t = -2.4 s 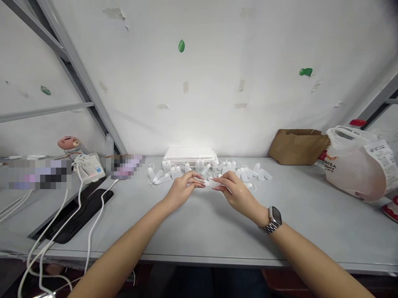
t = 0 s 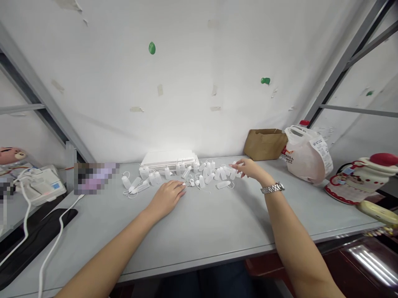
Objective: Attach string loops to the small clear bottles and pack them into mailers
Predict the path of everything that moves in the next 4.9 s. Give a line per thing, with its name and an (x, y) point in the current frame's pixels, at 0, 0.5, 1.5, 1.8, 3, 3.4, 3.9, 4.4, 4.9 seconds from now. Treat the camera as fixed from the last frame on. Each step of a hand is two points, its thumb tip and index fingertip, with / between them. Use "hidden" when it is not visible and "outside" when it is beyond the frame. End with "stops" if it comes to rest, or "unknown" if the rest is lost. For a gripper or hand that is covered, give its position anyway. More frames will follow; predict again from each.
small clear bottle: hidden hidden (200, 185) (190, 191) (189, 188) (190, 189) (190, 187) (190, 188) (189, 190)
white string loop: hidden (178, 188) (163, 199) (168, 197) (183, 183) (189, 185) (188, 184) hidden hidden
left hand: (184, 191)/(187, 188) (177, 188)/(178, 190) (164, 192)/(163, 191) (170, 187)/(167, 187) (181, 180)/(185, 180) (186, 186)/(187, 180) (185, 183)/(188, 180) (186, 183)/(189, 183) (186, 186)/(190, 184)
right hand: (230, 165)/(235, 166) (238, 172)/(240, 172) (200, 182)/(205, 184) (191, 196)/(195, 196) (190, 191)/(190, 194) (189, 193)/(191, 196) (190, 191)/(189, 188) (194, 185)/(189, 197) (192, 187)/(188, 198)

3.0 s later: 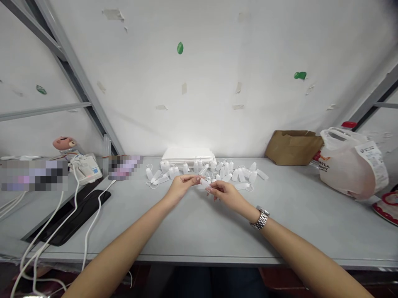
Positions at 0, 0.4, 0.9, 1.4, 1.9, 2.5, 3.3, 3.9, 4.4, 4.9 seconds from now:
left hand: (200, 177)/(203, 177) (205, 183)/(205, 178) (204, 181)/(207, 178) (205, 180)/(208, 180) (205, 183)/(209, 181) (202, 178)/(205, 179) (196, 170)/(208, 177) (202, 179)/(208, 180) (203, 180)/(206, 175) (197, 184)/(202, 190)

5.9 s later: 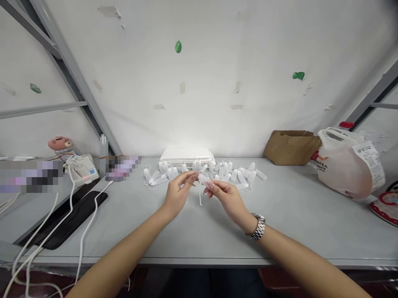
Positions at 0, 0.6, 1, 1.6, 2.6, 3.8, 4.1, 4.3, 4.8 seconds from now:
white string loop: (200, 195) (199, 198) (203, 194) (204, 191) (209, 189) (205, 177) (204, 183) (203, 187) hidden
left hand: (194, 175)/(201, 176) (199, 177)/(205, 179) (200, 177)/(204, 179) (201, 178)/(206, 181) (200, 177)/(206, 179) (198, 175)/(205, 176) (198, 176)/(202, 174) (204, 180)/(206, 174) (196, 174)/(203, 173)
right hand: (210, 183)/(204, 188) (207, 187)/(204, 193) (209, 186)/(203, 193) (209, 186)/(209, 200) (204, 191)/(202, 196) (207, 188)/(203, 186) (202, 193)/(202, 186) (207, 188)/(202, 185) (204, 189)/(202, 188)

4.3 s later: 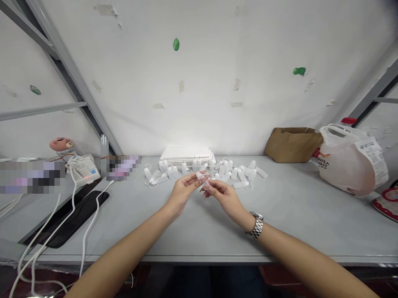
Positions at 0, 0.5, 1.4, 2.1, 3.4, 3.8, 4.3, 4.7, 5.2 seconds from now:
left hand: (203, 179)/(205, 172) (195, 172)/(203, 171) (200, 179)/(201, 185) (193, 184)/(203, 191) (201, 181)/(205, 173) (201, 181)/(201, 173) (200, 182)/(199, 180) stops
right hand: (206, 186)/(202, 184) (204, 188)/(202, 187) (212, 183)/(206, 190) (212, 184)/(208, 189) (211, 182)/(205, 184) (212, 185)/(211, 179) (207, 190)/(210, 185) (207, 190)/(210, 187) (205, 191)/(209, 190)

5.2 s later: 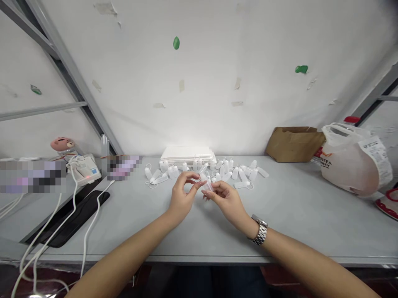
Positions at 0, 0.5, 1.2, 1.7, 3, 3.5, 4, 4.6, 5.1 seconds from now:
left hand: (201, 181)/(199, 178) (202, 182)/(201, 179) (201, 179)/(200, 174) (202, 177)/(207, 180) (197, 173)/(209, 175) (200, 175)/(207, 179) (202, 177)/(209, 180) (195, 186)/(204, 190) (199, 180)/(205, 181)
right hand: (206, 191)/(209, 189) (206, 192)/(210, 191) (206, 191)/(208, 190) (206, 192)/(207, 195) (210, 187)/(206, 196) (209, 188)/(201, 195) (208, 186)/(205, 194) (211, 185)/(209, 190) (211, 184)/(207, 181)

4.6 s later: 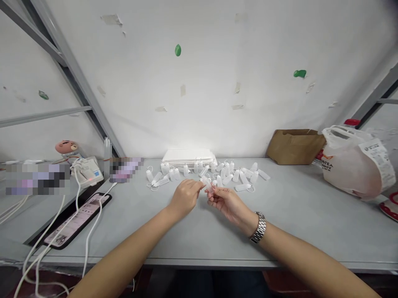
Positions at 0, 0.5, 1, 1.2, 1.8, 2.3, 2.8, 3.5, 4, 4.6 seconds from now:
white string loop: hidden hidden hidden hidden (193, 198) (200, 201) (197, 199) (209, 196) (207, 194) (208, 189)
left hand: (196, 189)/(205, 192) (200, 182)/(206, 183) (200, 177)/(202, 177) (202, 179)/(203, 180) (200, 179)/(200, 179) (203, 181)/(207, 182) (203, 179)/(204, 181) (203, 179)/(205, 182) (202, 178)/(211, 185) (202, 180)/(204, 180)
right hand: (212, 187)/(210, 192) (212, 186)/(208, 184) (207, 190)/(206, 192) (209, 190)/(205, 195) (210, 190)/(206, 189) (206, 193)/(208, 203) (206, 191)/(201, 198) (207, 190)/(206, 202) (209, 191)/(207, 201) (205, 194)/(206, 191)

